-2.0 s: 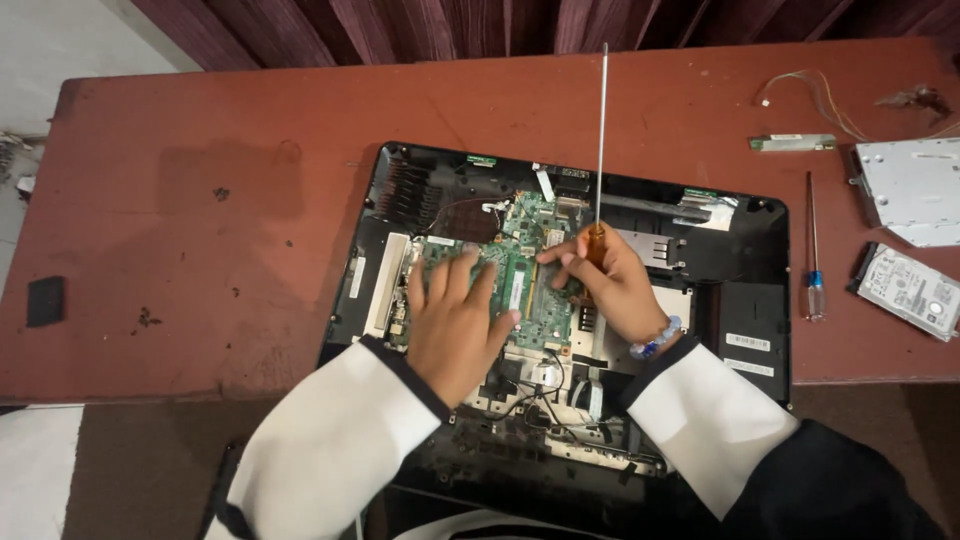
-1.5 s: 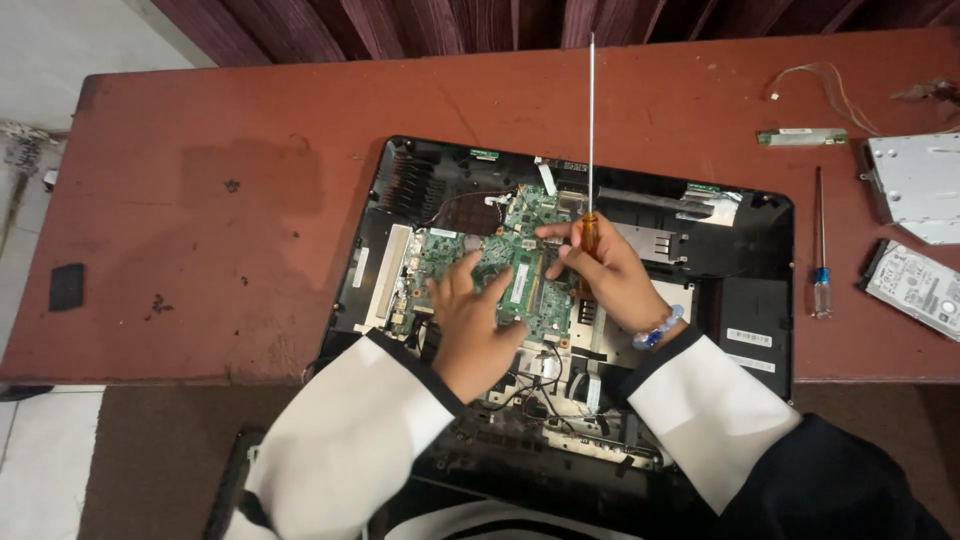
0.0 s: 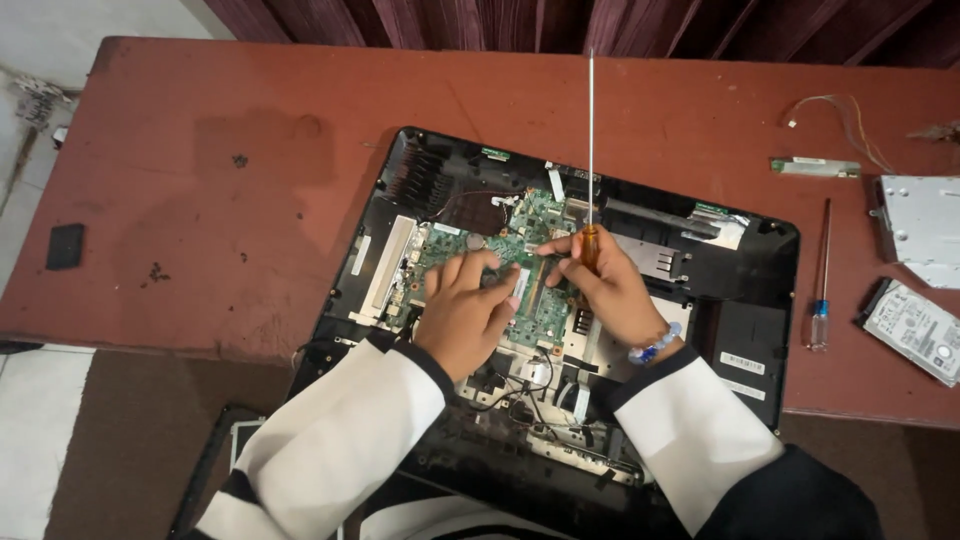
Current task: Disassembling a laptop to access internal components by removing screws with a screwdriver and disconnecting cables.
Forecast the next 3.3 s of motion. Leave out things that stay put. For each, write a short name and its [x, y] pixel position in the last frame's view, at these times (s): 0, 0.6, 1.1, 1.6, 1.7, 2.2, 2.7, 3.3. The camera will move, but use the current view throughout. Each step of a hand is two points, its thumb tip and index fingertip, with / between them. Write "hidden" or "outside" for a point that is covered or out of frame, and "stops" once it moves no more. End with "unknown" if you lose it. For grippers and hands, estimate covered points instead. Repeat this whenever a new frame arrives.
orange-handled screwdriver: [591, 216] [589, 218] [589, 219] [583, 218] [595, 214] [594, 214] [590, 211] [951, 356]
left hand: [512, 299]/[515, 272] [496, 282]/[514, 277] [504, 276]/[516, 278] [498, 281]/[515, 278] [510, 279]/[518, 280] [528, 274]/[513, 263] [512, 296]/[511, 279] [562, 347]/[544, 280]
right hand: [565, 261]/[574, 256] [562, 263]/[573, 258] [563, 261]/[573, 256] [559, 262]/[570, 255] [563, 260]/[576, 254] [562, 253]/[574, 251] [562, 251]/[573, 248] [869, 371]/[907, 386]

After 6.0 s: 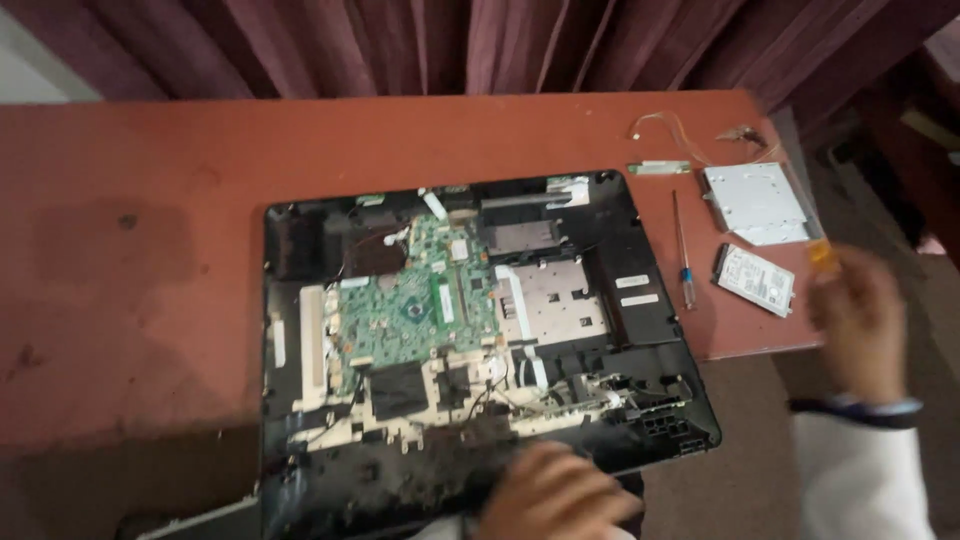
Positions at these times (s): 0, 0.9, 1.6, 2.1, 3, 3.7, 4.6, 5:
orange-handled screwdriver: [819, 249] [675, 231] [676, 270] stops
open black computer chassis with motherboard: [473, 342] [477, 334] [487, 325] [490, 312] stops
small narrow green circuit board: [658, 168] [658, 168] [617, 137] [408, 432] [406, 432] [482, 377] [393, 407] [399, 406]
left hand: [611, 519]/[609, 489] [538, 485]/[533, 481] [515, 466]/[510, 476] [516, 518]/[509, 499] [400, 429]/[397, 454] [392, 388]/[400, 382] [388, 346]/[374, 354] [401, 373]/[388, 368]
right hand: [825, 283]/[825, 258] [689, 262]/[698, 231] [630, 146]/[630, 141] [582, 367]/[560, 337] [514, 436]/[513, 417] [566, 404]/[560, 381] [466, 405]/[453, 394] [463, 413]/[463, 402]

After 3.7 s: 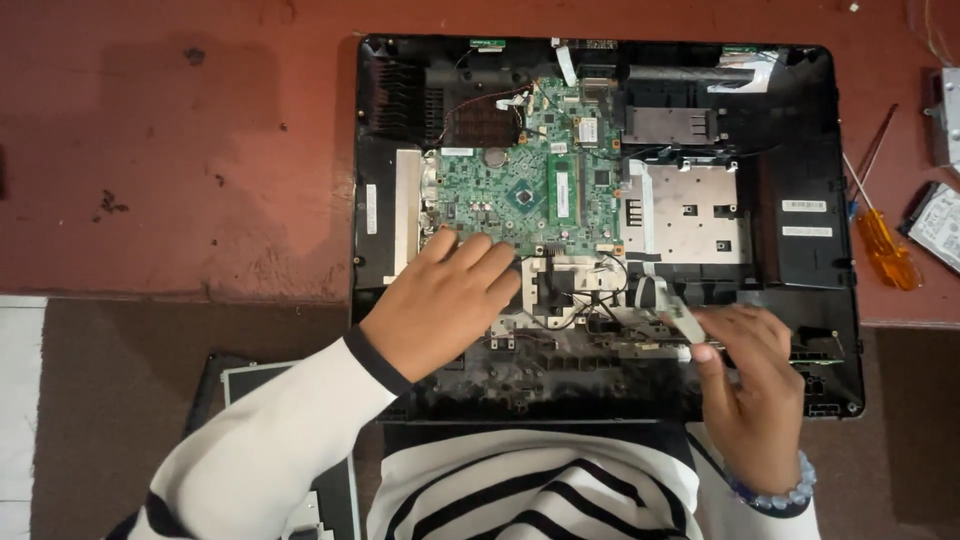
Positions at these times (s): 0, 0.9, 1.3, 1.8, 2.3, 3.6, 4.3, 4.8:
small narrow green circuit board: [678, 312] [510, 317] [513, 317] [562, 312] [566, 316] [535, 327] stops
left hand: [483, 288]/[494, 283] [488, 241]/[470, 248] [504, 276]/[488, 266] [545, 316]/[539, 313] [542, 319]/[539, 325] [491, 321]/[502, 318] [514, 297]/[512, 295] [531, 263]/[530, 273]
right hand: [697, 346]/[688, 318] [564, 322]/[554, 308] [560, 330]/[564, 318] [593, 343]/[599, 314] [703, 351]/[697, 344] [882, 253]/[890, 225] stops

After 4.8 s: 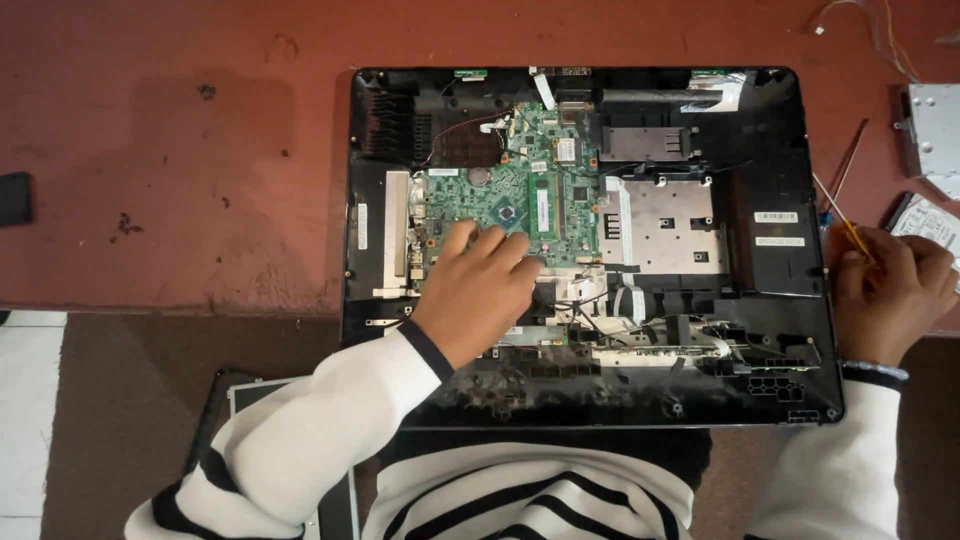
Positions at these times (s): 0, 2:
left hand: [518, 270]/[516, 279] [295, 138]/[298, 155]

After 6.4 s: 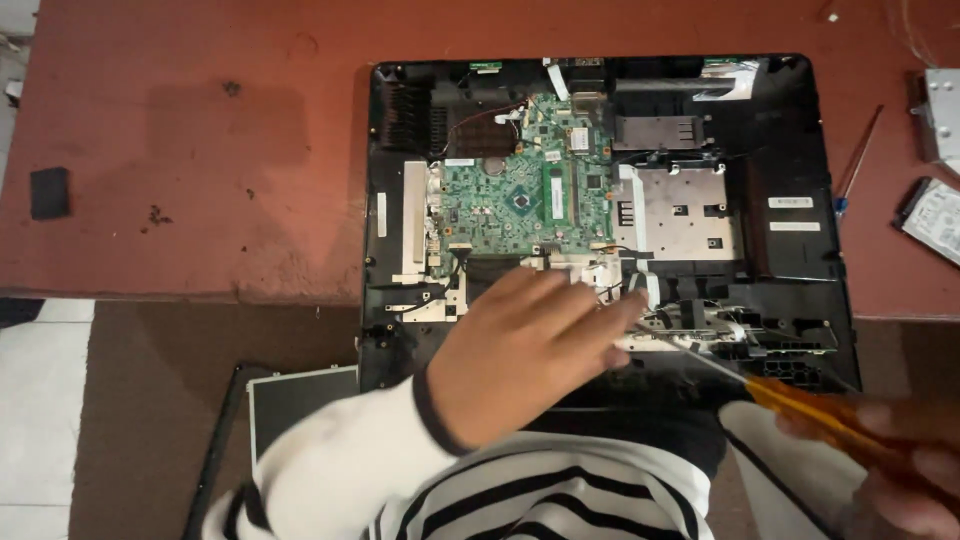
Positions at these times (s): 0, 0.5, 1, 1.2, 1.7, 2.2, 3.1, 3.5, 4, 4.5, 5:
orange-handled screwdriver: [753, 384] [558, 238] [540, 178] [531, 164] [521, 158] [532, 166] [520, 151] [477, 214] [514, 281] [568, 331] [614, 280]
tiny screw: hidden hidden hidden hidden [584, 299] [584, 307] [624, 337] [630, 376] [620, 390] hidden hidden
left hand: [619, 355]/[632, 303] [581, 278]/[577, 286] [570, 245]/[565, 261] [566, 232]/[550, 255] [559, 225]/[547, 248] [564, 231]/[548, 252] [582, 230]/[577, 252] [578, 297]/[583, 314] [585, 346]/[590, 354] [621, 369]/[613, 348] [605, 294]/[598, 290]
right hand: [915, 435]/[845, 398] [610, 342]/[613, 301] [556, 378]/[565, 316] [557, 377]/[570, 309] [554, 377]/[567, 310] [554, 377]/[567, 310] [613, 340]/[606, 329] [610, 372]/[623, 373] [602, 382]/[612, 385] [599, 356]/[625, 381] [615, 312]/[638, 271]

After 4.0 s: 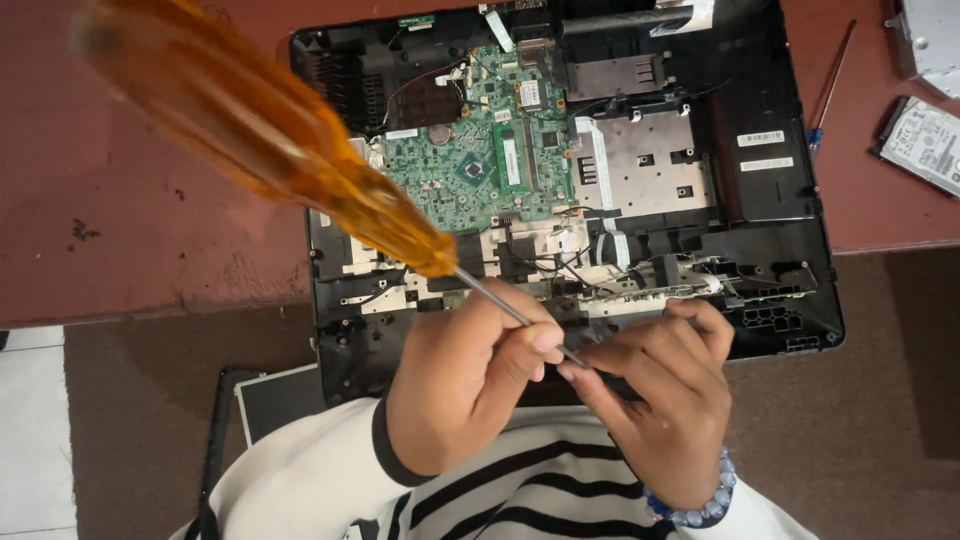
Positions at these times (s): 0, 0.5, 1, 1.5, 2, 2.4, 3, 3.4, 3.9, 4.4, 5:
orange-handled screwdriver: [447, 266] [522, 311] [571, 248] [561, 234] [563, 234] [563, 234] [570, 239] [588, 255] [588, 257] [592, 266] [606, 288]
left hand: [528, 331]/[541, 336] [579, 346]/[572, 323] [564, 264]/[556, 261] [560, 256]/[544, 258] [558, 255]/[546, 259] [560, 256]/[546, 258] [563, 258]/[551, 261] [555, 266]/[560, 281] [575, 285]/[571, 259] [573, 279]/[567, 269] [564, 280]/[579, 282]
right hand: [565, 359]/[577, 361] [561, 331]/[592, 354] [580, 281]/[599, 234] [529, 362]/[541, 310] [542, 349]/[553, 315] [550, 345]/[560, 307] [572, 319]/[575, 289] [579, 259]/[570, 249] [561, 272]/[580, 262] [558, 276]/[584, 264] [562, 305]/[587, 289]

